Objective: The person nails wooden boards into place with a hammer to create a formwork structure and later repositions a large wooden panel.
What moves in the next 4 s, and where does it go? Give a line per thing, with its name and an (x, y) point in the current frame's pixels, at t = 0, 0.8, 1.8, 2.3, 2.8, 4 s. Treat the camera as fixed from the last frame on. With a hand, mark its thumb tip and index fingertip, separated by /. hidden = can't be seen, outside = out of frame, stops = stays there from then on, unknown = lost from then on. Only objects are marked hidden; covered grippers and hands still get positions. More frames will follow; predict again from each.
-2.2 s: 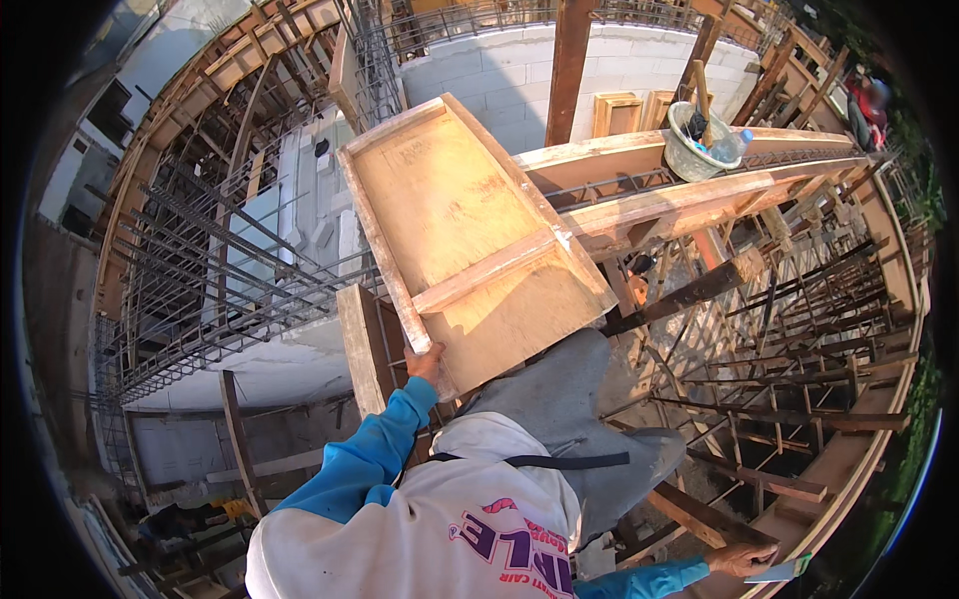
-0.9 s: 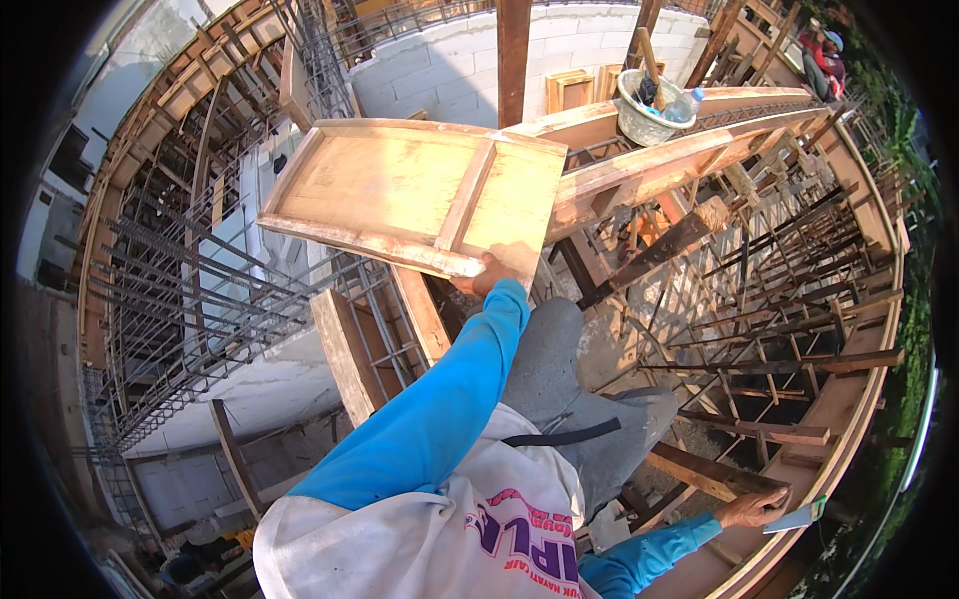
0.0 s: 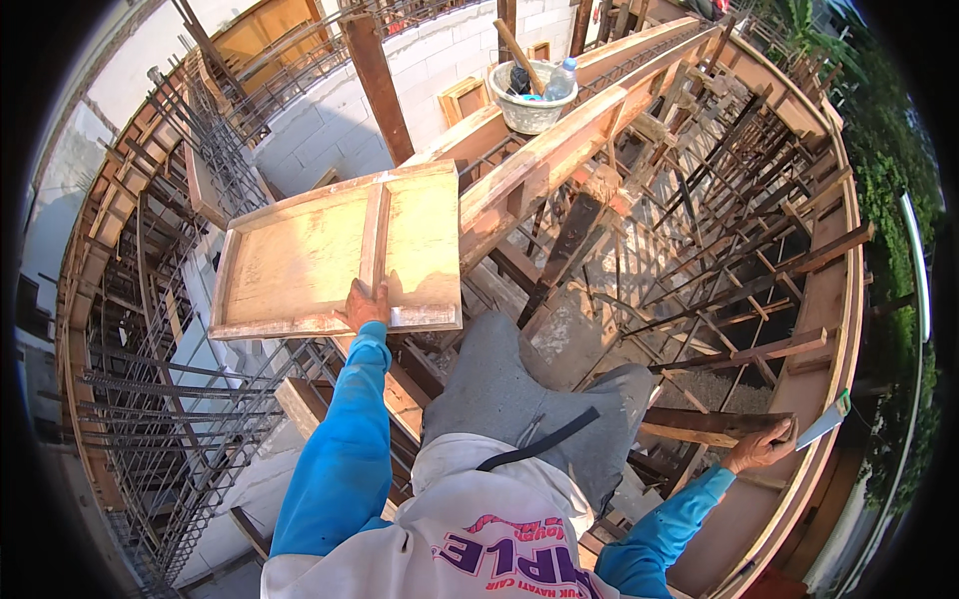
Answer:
framed plywood panel: (342, 252) (350, 255) (353, 255) (360, 257) (336, 256) (331, 269)

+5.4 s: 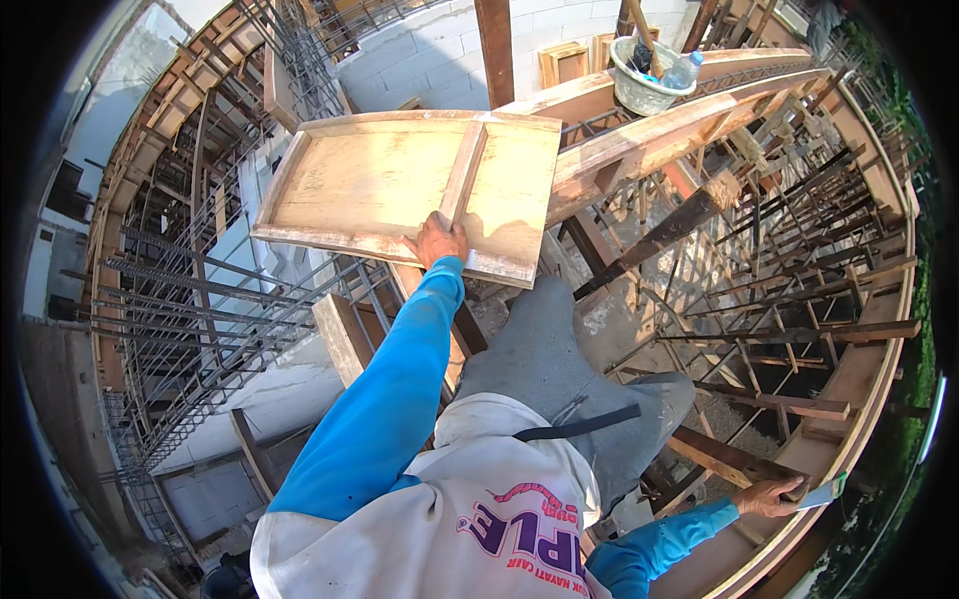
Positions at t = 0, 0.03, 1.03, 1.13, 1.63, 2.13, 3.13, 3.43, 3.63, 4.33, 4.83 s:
left hand: (459, 226)/(436, 216) (459, 227)/(436, 216) (458, 227)/(435, 216) (458, 226)/(435, 216) (459, 225)/(435, 213) (452, 223)/(428, 213) (446, 223)/(423, 210) (444, 224)/(423, 212) (448, 223)/(426, 211) (457, 226)/(432, 215) (434, 219)/(432, 215)

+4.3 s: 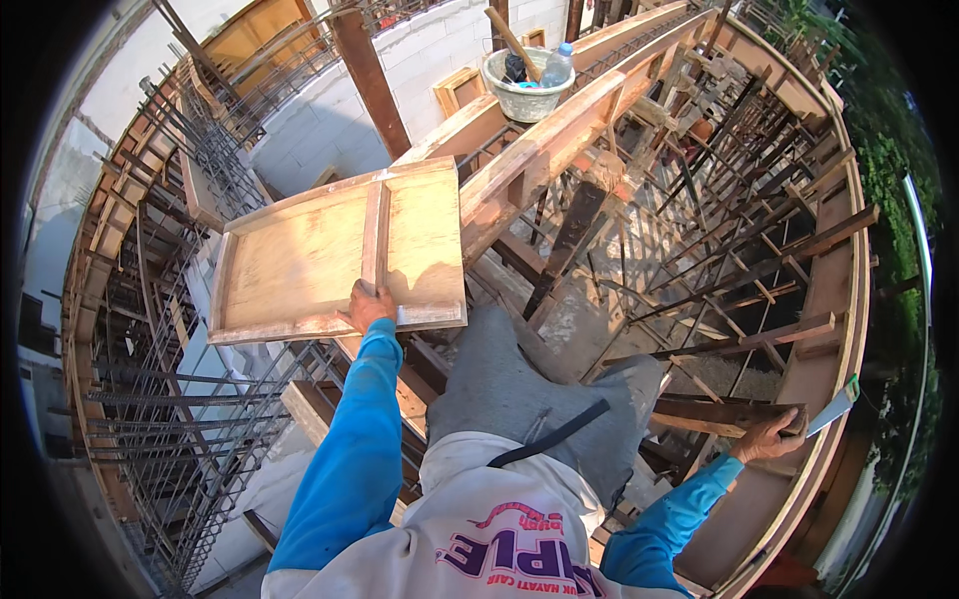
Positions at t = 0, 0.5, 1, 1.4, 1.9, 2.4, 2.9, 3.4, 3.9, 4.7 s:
left hand: (385, 286)/(360, 282) (362, 286)/(361, 282) stops

